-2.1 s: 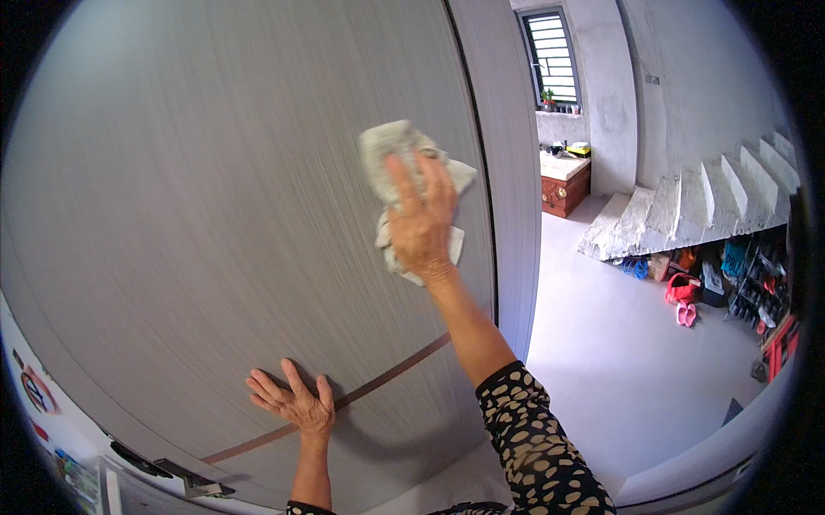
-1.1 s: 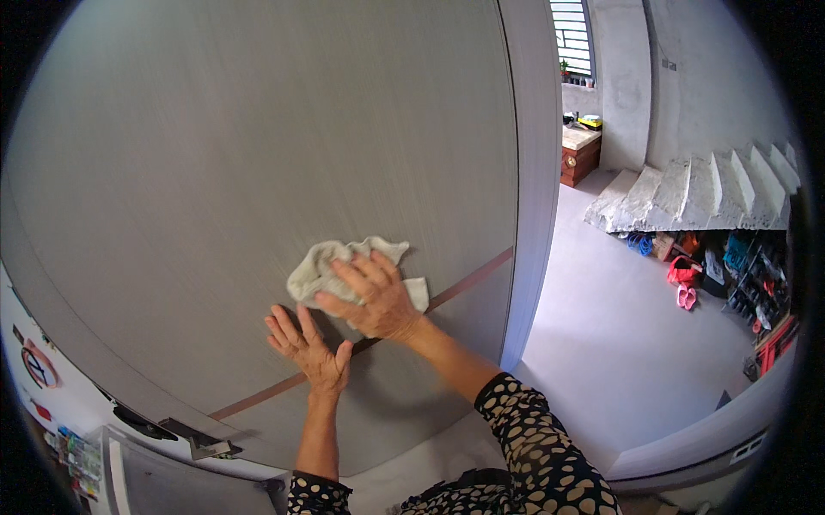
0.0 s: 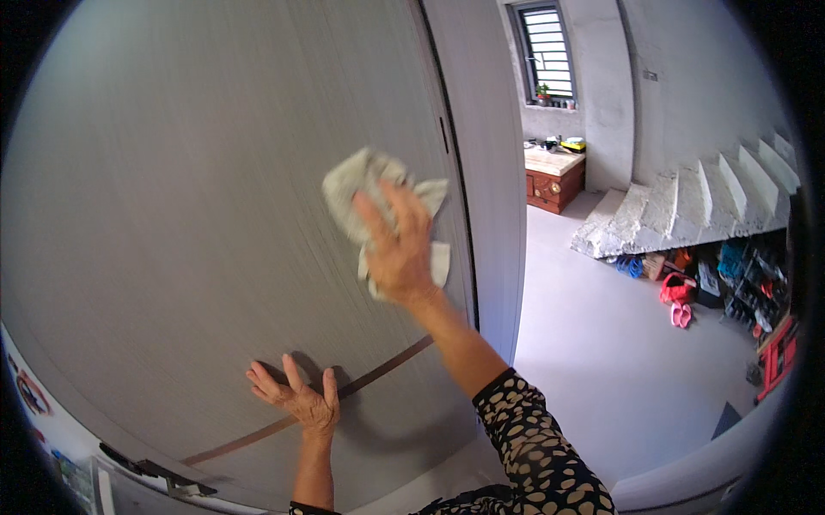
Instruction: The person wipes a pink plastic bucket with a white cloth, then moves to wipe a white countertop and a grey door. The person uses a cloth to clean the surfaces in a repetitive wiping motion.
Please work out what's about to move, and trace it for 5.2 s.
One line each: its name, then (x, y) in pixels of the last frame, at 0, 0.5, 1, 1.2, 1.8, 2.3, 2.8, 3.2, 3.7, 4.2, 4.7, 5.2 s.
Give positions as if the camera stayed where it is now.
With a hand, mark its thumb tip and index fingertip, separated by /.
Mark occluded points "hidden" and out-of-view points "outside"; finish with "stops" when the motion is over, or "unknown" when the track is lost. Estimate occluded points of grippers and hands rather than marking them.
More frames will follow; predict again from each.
white cloth: (384, 216) (411, 214) (261, 361) (219, 400) (209, 426) (213, 459) (219, 472) (248, 482) (225, 478) (260, 489) (290, 455) (247, 476)
left hand: (328, 370)/(281, 357) (335, 368)/(290, 354) (281, 464)/(241, 455) (247, 491)/(212, 487) (226, 496)/(218, 497) (229, 488)/(234, 482) (226, 483)/(236, 481) (224, 480)/(237, 473) (225, 482)/(230, 466) (224, 486)/(234, 470) (229, 481)/(238, 478) (226, 483)/(236, 477)
right hand: (374, 228)/(358, 198) (401, 230)/(393, 192) (256, 367)/(228, 364) (215, 409)/(193, 407) (209, 439)/(188, 438) (212, 466)/(196, 465) (219, 478)/(203, 479) (250, 485)/(236, 489) (227, 479)/(209, 485) (264, 497)/(252, 498) (288, 448)/(272, 453) (248, 481)/(234, 486)

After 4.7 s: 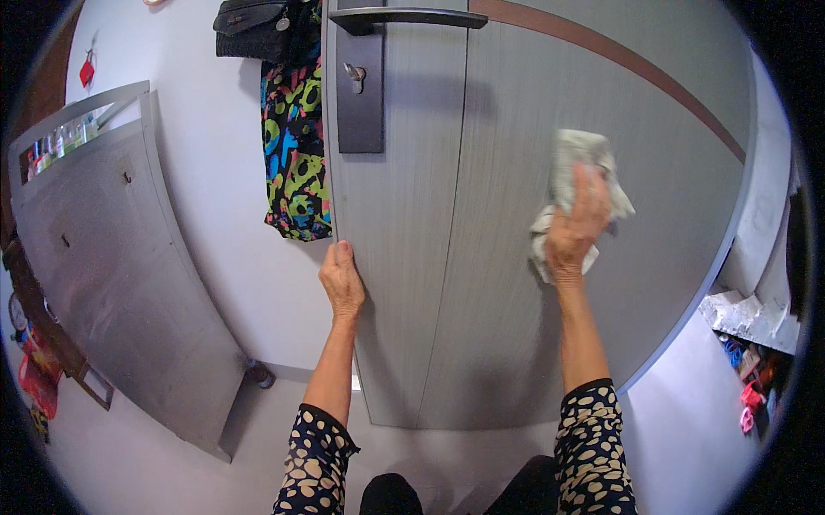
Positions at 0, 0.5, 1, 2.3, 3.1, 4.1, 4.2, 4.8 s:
white cloth: (580, 200) (441, 213) (626, 185) (551, 110) (436, 253) (428, 212) (425, 218) (412, 167)
left hand: (342, 239)/(348, 256) (326, 243)/(342, 256) (313, 243)/(329, 253) (334, 242)/(343, 262) (333, 239)/(343, 257) (339, 238)/(351, 252) (340, 238)/(352, 251) (345, 239)/(355, 246)
right hand: (561, 204)/(577, 167) (422, 232)/(398, 213) (601, 190)/(624, 153) (514, 106)/(528, 59) (420, 269)/(395, 256) (416, 225)/(390, 211) (415, 233)/(389, 219) (406, 170)/(372, 146)

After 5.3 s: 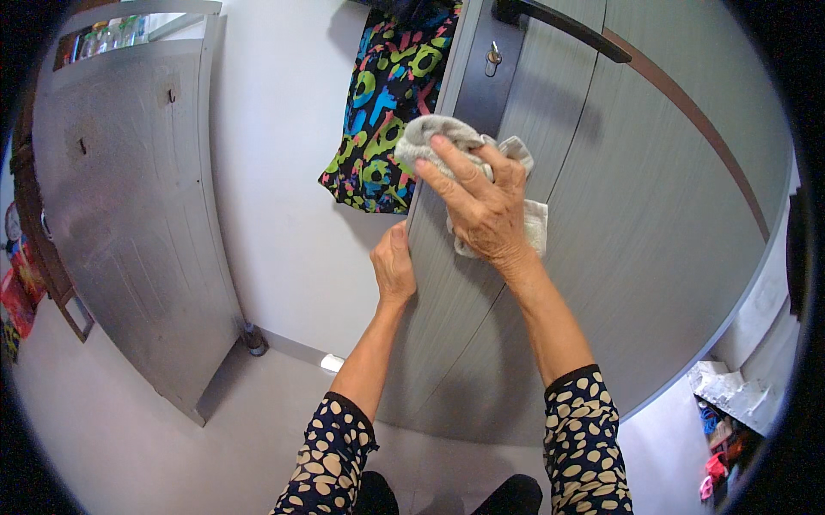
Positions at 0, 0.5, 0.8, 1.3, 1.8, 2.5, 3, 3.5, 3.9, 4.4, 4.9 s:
white cloth: (472, 174) (468, 265) (536, 178) (543, 239) (629, 246) (618, 243) (691, 231) (692, 245) (712, 252) (725, 299) (712, 248)
left hand: (394, 225)/(411, 227) (388, 228)/(410, 224) (405, 222)/(410, 234) (389, 219)/(392, 243) (374, 217)/(384, 238) (357, 215)/(365, 225) (337, 218)/(342, 224) (548, 305)/(549, 274) (606, 321)/(616, 292) stops
right hand: (448, 186)/(427, 167) (445, 281)/(424, 267) (519, 188)/(499, 164) (525, 247)/(515, 229) (613, 251)/(627, 223) (610, 243)/(610, 222) (681, 230)/(700, 205) (678, 247)/(694, 225) (704, 247)/(722, 228) (728, 289)/(744, 282) (702, 246)/(718, 224)

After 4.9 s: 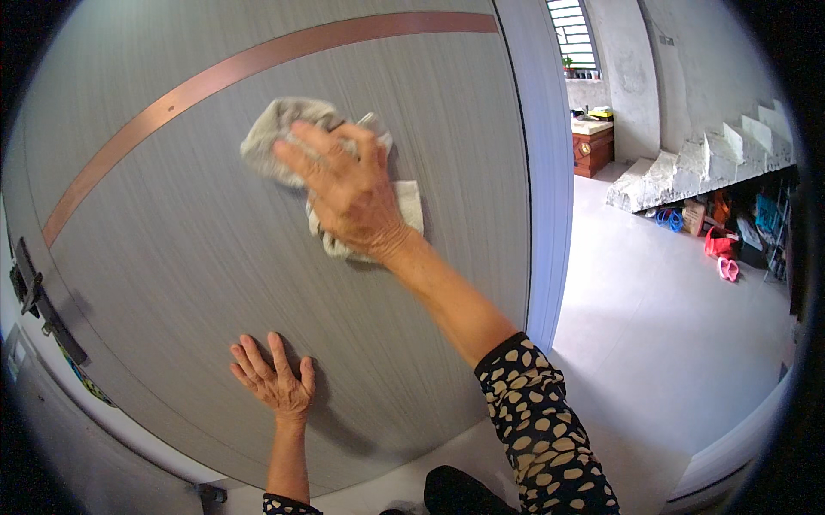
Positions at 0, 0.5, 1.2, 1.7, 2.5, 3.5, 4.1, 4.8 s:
white cloth: (333, 170) (472, 103) (424, 217) (472, 219) (347, 284) (482, 293) (378, 302) (496, 315)
right hand: (322, 184)/(287, 147) (468, 84)/(482, 51) (406, 223)/(413, 183) (461, 214)/(481, 182) (339, 293)/(326, 270) (482, 281)/(509, 264) (369, 314)/(349, 303) (503, 297)/(529, 288)

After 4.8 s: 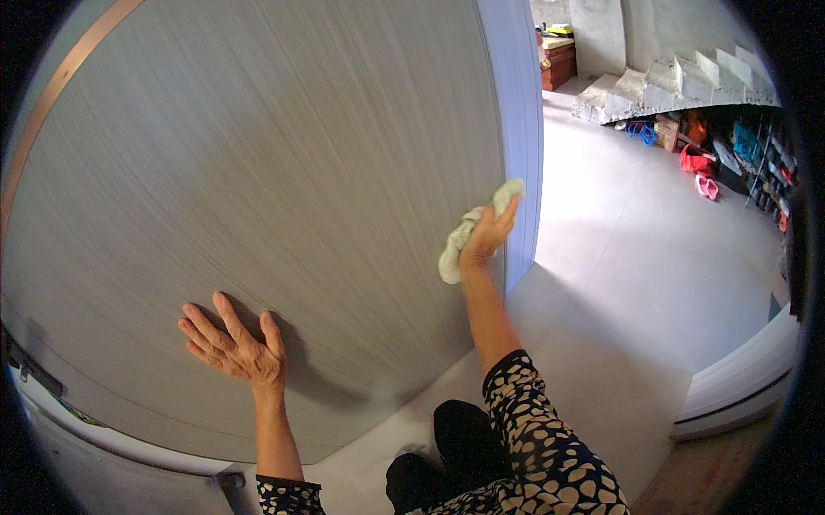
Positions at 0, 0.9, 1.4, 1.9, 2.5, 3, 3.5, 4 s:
white cloth: (480, 228) (364, 192) (323, 186) (356, 285) (334, 219) (332, 350) (339, 247) (277, 370)
left hand: (262, 313)/(217, 293) (272, 312)/(219, 291) (269, 396)/(232, 388) (236, 438)/(209, 440) (270, 430)/(248, 438) (312, 433)/(296, 435) (320, 450)/(322, 439) (317, 459)/(321, 447)
right hand: (484, 207)/(512, 195) (350, 231)/(325, 213) (324, 219)/(286, 194) (348, 315)/(328, 317) (335, 248)/(301, 235) (336, 372)/(315, 381) (339, 267)/(310, 252) (281, 386)/(258, 391)

